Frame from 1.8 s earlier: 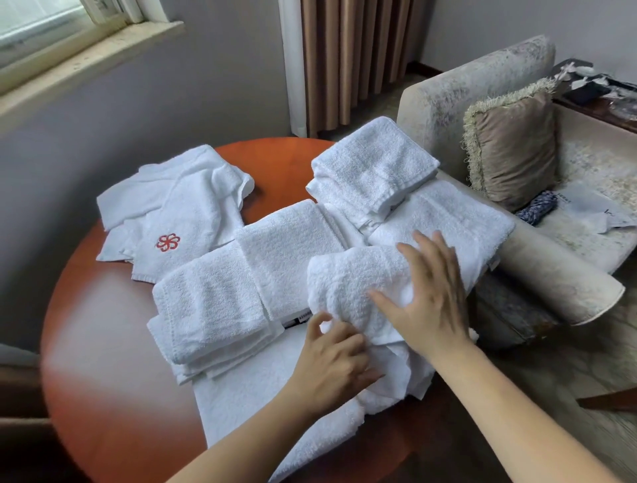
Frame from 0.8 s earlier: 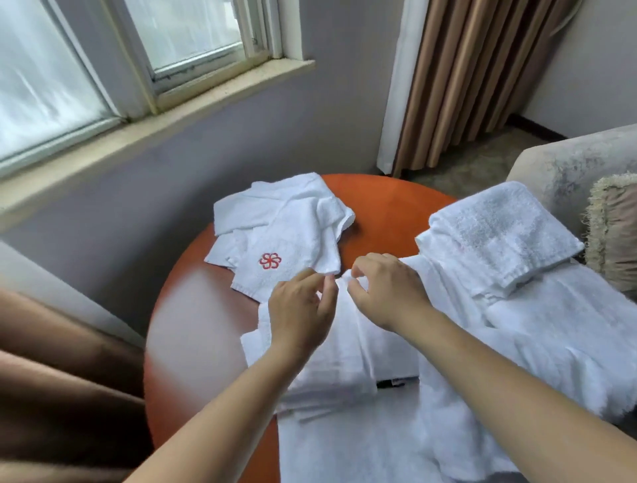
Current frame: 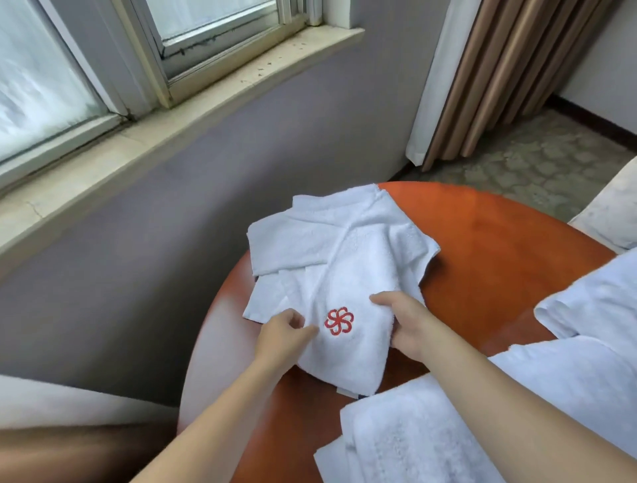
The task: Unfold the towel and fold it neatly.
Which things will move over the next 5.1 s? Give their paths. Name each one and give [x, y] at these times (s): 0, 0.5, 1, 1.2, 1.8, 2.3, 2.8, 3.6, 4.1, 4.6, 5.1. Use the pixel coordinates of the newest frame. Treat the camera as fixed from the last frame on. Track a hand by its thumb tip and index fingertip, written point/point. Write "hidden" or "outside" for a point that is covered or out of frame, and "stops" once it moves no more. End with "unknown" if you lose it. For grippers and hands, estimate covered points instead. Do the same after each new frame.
white towel with red flower emblem: [356, 294] [339, 259] [337, 239] [336, 226] [339, 239] [337, 203] [351, 362] hidden hidden outside outside
left hand: [314, 326]/[303, 328] [298, 330]/[312, 268] [250, 260]/[274, 248] [244, 243]/[264, 222] [260, 280]/[271, 251] [349, 176]/[337, 156] [317, 291]/[291, 204] unknown
right hand: [368, 302]/[363, 302] [348, 268]/[331, 260] [399, 204]/[380, 201] [403, 194]/[394, 185] [402, 211]/[397, 209] [363, 180]/[337, 187] [426, 180]/[432, 150] unknown

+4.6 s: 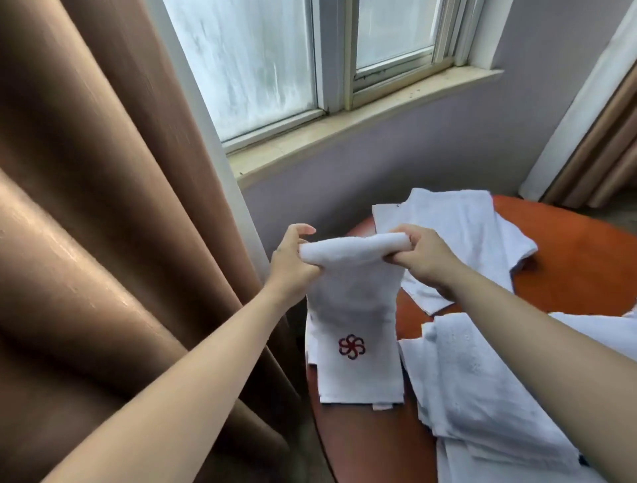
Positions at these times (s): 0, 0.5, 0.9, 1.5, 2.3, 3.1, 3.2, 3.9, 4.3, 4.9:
white towel with red flower emblem: [355, 314] [346, 325] [343, 336] [342, 350] [338, 389] [326, 363] [323, 361] [333, 352] [334, 366] outside
left hand: [319, 267]/[317, 236] [315, 369]/[319, 356] [312, 341]/[314, 325] [320, 289]/[318, 281] [343, 351]/[332, 310] [333, 443]/[319, 401] [335, 412]/[318, 390] [319, 328]/[303, 325] [327, 357]/[333, 347] [519, 416]/[505, 401]
right hand: [390, 259]/[382, 246] [396, 362]/[378, 351] [395, 330]/[393, 317] [397, 290]/[398, 284] [354, 361]/[357, 319] [345, 434]/[360, 406] [349, 400]/[365, 391] [372, 340]/[387, 348] [361, 373]/[358, 355] outside/[577, 467]

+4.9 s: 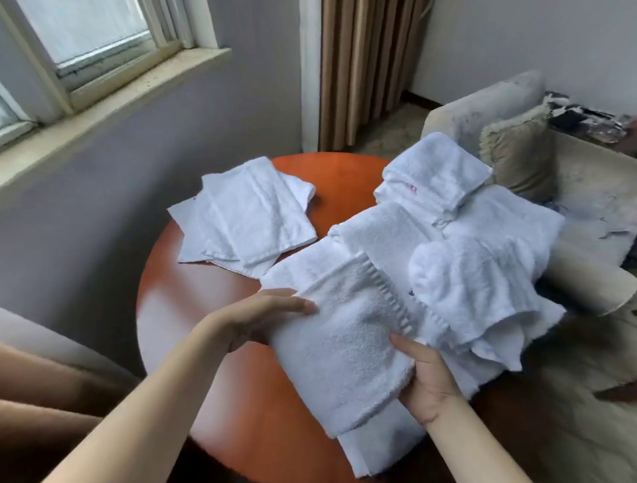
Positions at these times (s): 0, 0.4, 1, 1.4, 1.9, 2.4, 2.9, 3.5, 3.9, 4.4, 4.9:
white towel with red flower emblem: [343, 344] [389, 361] [409, 387] [405, 386] [369, 340] stops
fluffy white towel with small red emblem: [256, 211] [256, 211] [256, 211] [256, 211] [256, 211] [253, 211] [235, 183] [223, 208] [210, 232] [232, 225] [258, 243]
left hand: [317, 311]/[317, 307] [363, 358]/[351, 294] [413, 363]/[400, 325] [410, 364]/[401, 331] [292, 247]/[293, 253] [237, 231]/[214, 235] [254, 220]/[240, 200] [148, 194]/[153, 186] [166, 221]/[169, 219] [183, 188]/[177, 186] [211, 218]/[196, 223]
right hand: [384, 335]/[369, 318] [437, 386]/[406, 361] [463, 383]/[474, 390] [426, 373]/[428, 381] [323, 248]/[326, 259] [291, 225]/[311, 222] [241, 189]/[241, 185] [254, 151]/[234, 147] [248, 212]/[255, 207] [242, 174]/[239, 181] [261, 207]/[273, 215]

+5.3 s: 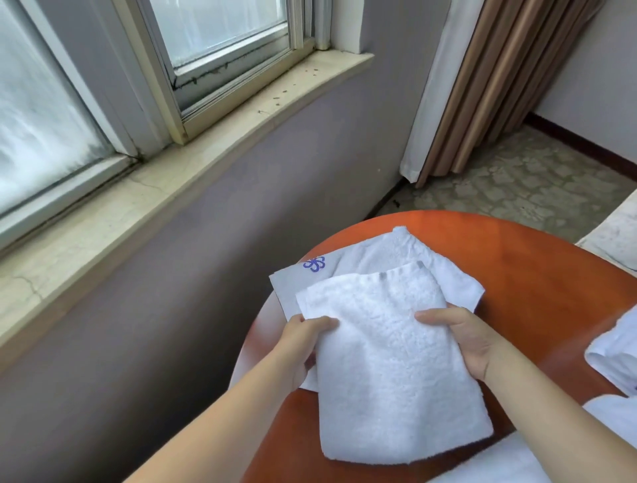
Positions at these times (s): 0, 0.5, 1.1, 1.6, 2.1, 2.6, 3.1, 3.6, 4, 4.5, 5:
fluffy white towel with small red emblem: [393, 364] [397, 314] [345, 370] [347, 388] [356, 429] [353, 371] [351, 377] [348, 358] [407, 380] [472, 441] [486, 422]
left hand: [342, 324]/[331, 321] [352, 284]/[349, 262] [327, 464]/[320, 427] outside/[281, 480] outside [292, 349]/[293, 344] [324, 368]/[304, 370] [333, 398]/[317, 339] [490, 469]/[457, 407] outside outside/[506, 467]
right hand: [408, 318]/[390, 307] [454, 273]/[421, 257] [394, 450]/[398, 437] outside/[427, 438] outside [396, 344]/[398, 363] [372, 355]/[378, 357] [403, 389]/[389, 373] outside outside outside

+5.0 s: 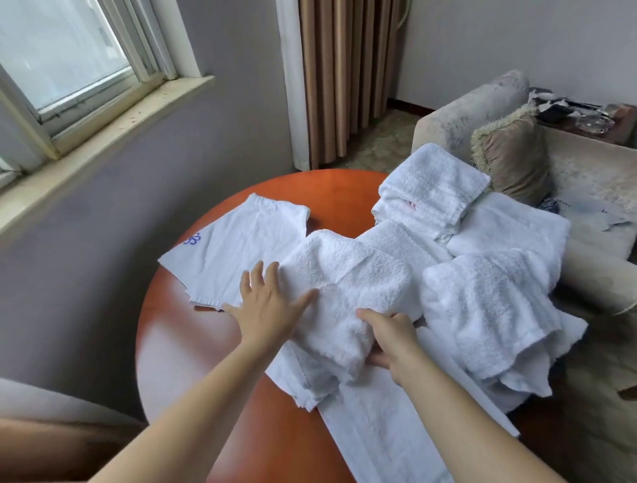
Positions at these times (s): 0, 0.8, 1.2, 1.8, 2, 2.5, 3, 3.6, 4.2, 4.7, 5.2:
fluffy white towel with small red emblem: [340, 294] [340, 335] stops
white towel with blue flower emblem: [237, 249] [237, 249] [243, 252] [244, 252] [243, 254] [224, 235] [226, 249] [241, 264] [253, 266] [255, 261] [254, 254]
left hand: [315, 287]/[274, 260] [268, 255]/[267, 252] [211, 283]/[187, 288] [213, 274]/[197, 270] [220, 287]/[201, 283] [177, 222]/[176, 215] [185, 255]/[182, 248] [223, 251]/[216, 238] [217, 266]/[213, 263] [223, 246]/[213, 249] [212, 230]/[212, 232]
right hand: [350, 307]/[363, 318] [288, 247]/[299, 254] [271, 240]/[289, 237] [277, 258]/[285, 261] [277, 273]/[277, 276] [253, 247]/[241, 244] [254, 240]/[261, 244] [299, 245]/[304, 242] [293, 234]/[304, 234] [305, 231]/[315, 232] [301, 238]/[305, 235]

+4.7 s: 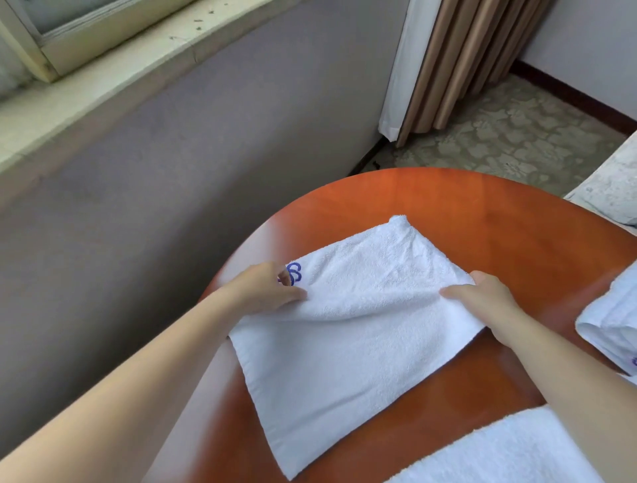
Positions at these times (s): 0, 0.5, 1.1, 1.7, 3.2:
white towel with blue flower emblem: [350, 329] [350, 309] [339, 298] [366, 296] [347, 287]
left hand: [306, 292]/[288, 294] [289, 250]/[288, 250] [319, 266]/[314, 242] [320, 294]/[323, 257] [302, 279]/[276, 266]
right hand: [441, 291]/[456, 296] [435, 307]/[439, 297] [401, 256]/[422, 252] [440, 273]/[446, 266] [391, 313]/[402, 296]

